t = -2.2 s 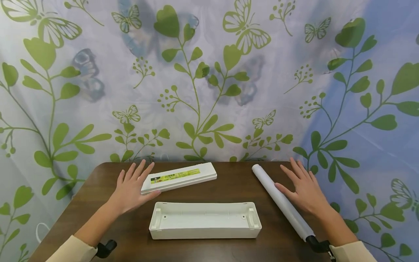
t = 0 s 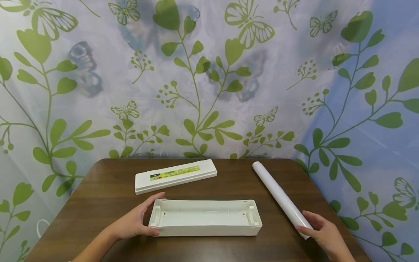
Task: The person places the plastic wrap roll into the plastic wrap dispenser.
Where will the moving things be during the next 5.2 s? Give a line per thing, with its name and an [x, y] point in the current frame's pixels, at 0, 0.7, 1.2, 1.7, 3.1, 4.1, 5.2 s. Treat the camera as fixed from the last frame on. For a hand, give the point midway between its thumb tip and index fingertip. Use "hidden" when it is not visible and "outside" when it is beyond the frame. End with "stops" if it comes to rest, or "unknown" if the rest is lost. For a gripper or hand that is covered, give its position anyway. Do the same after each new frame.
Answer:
white plastic wrap roll: [282, 199] [283, 199] [282, 199] [282, 199] [281, 198] [269, 189] [246, 183]
right hand: [304, 219] [305, 224] [301, 223] [306, 221] [307, 220] [298, 210] [280, 201]

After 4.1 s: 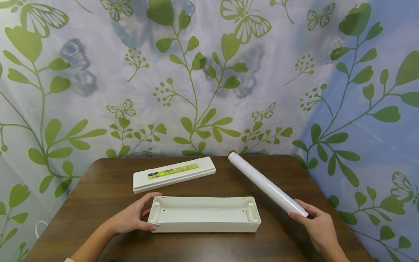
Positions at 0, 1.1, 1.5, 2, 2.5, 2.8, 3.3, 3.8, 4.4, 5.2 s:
white plastic wrap roll: [268, 186] [244, 181] [237, 182] [227, 187] [219, 192] [217, 198] [210, 200] [201, 193] [200, 195] [199, 199]
left hand: [161, 211] [161, 211] [159, 211] [159, 211] [159, 211] [160, 214] [160, 209] [159, 197] stops
right hand: [296, 207] [279, 198] [275, 196] [268, 195] [261, 196] [260, 199] [253, 200] [241, 192] [239, 193] [239, 198]

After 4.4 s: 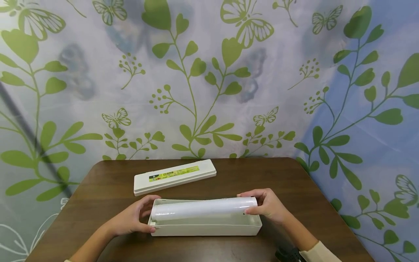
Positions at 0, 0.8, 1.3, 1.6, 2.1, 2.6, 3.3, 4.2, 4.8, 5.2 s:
white plastic wrap roll: [204, 209] [204, 212] [204, 215] [205, 216] stops
right hand: [246, 204] [246, 209] [246, 213] [245, 215] [245, 217] [244, 218] [243, 220] [244, 215] [242, 209] [244, 202]

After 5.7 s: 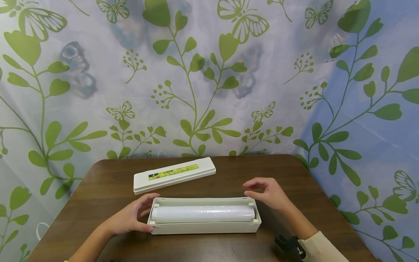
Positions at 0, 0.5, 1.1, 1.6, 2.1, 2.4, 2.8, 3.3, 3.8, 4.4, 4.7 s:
left hand: [158, 211] [156, 203] [147, 181] [138, 174] [137, 174] [138, 177] [142, 177] [144, 179] stops
right hand: [248, 191] [254, 192] [257, 201] [256, 208] stops

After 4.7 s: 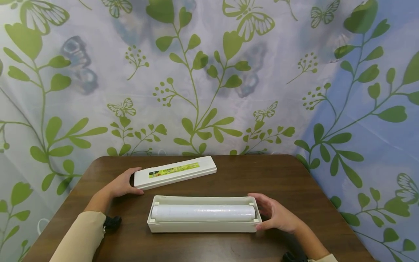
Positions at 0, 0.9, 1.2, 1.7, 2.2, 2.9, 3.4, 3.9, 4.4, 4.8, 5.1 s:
white dispenser lid with green label: [175, 172] [175, 172] [175, 172] [177, 173] [177, 172] [179, 170] [184, 177] [189, 180] [195, 185] [199, 189] [199, 190]
left hand: [144, 180] [144, 179] [144, 179] [145, 180] [145, 179] [145, 178] [146, 185] [149, 185] [153, 187] [155, 190] [155, 191]
right hand: [256, 210] [256, 211] [256, 210] [257, 211] [257, 210] [258, 209] [262, 214] [261, 203] [255, 191] stops

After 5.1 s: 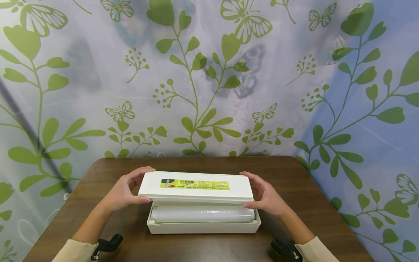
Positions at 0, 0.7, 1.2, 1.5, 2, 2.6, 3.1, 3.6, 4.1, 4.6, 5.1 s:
white dispenser lid with green label: [196, 186] [197, 189] [201, 192] [203, 194] [203, 196] [203, 199] [203, 201] [202, 203] stops
left hand: [154, 186] [155, 188] [159, 191] [162, 194] [163, 197] [162, 200] [162, 202] [161, 203] [160, 206] [160, 208] [161, 209]
right hand: [247, 189] [248, 191] [250, 195] [252, 197] [253, 198] [252, 201] [254, 202] [254, 205] [253, 207] stops

